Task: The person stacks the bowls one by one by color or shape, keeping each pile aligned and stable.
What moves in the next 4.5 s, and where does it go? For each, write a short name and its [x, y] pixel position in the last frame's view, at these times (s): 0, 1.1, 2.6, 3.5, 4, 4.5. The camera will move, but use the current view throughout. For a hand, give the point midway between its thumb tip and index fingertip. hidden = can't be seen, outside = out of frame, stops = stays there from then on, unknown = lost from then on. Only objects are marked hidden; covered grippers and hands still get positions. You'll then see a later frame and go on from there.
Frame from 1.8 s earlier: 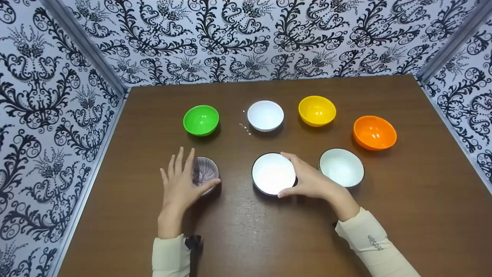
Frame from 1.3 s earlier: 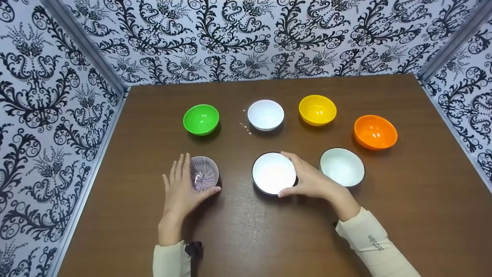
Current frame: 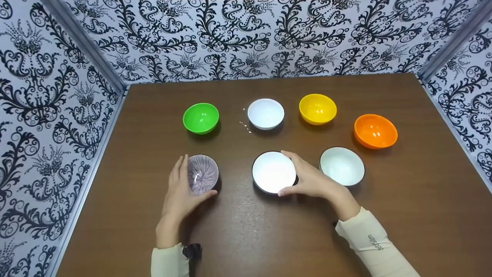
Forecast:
purple striped bowl: [200, 174] hidden [200, 174] [207, 174] [211, 173] [215, 172]

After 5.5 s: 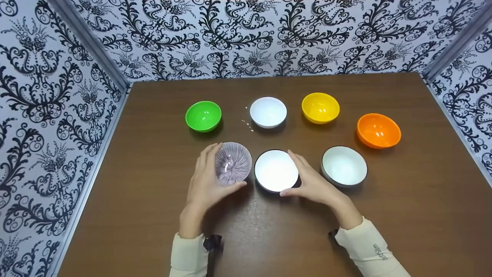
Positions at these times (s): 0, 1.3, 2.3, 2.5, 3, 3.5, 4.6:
purple striped bowl: [231, 162] [252, 159] [267, 161] [269, 162] [273, 162] [276, 165] [278, 168]
left hand: [235, 165] [255, 162] [272, 164] [274, 165] [274, 165] [270, 167] [271, 172]

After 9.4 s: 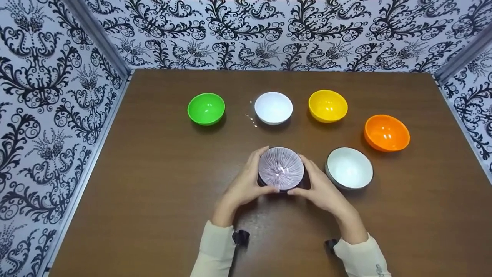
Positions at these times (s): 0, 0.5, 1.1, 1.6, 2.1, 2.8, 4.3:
left hand: [276, 170] [273, 168] [260, 161] [246, 153] [237, 150] [229, 148] unknown

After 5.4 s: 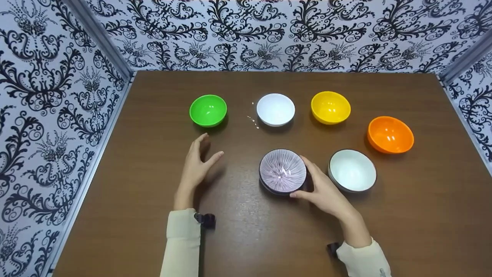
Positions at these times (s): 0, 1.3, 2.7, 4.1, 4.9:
left hand: [216, 145] [200, 132] [198, 124] [198, 121] [203, 119]

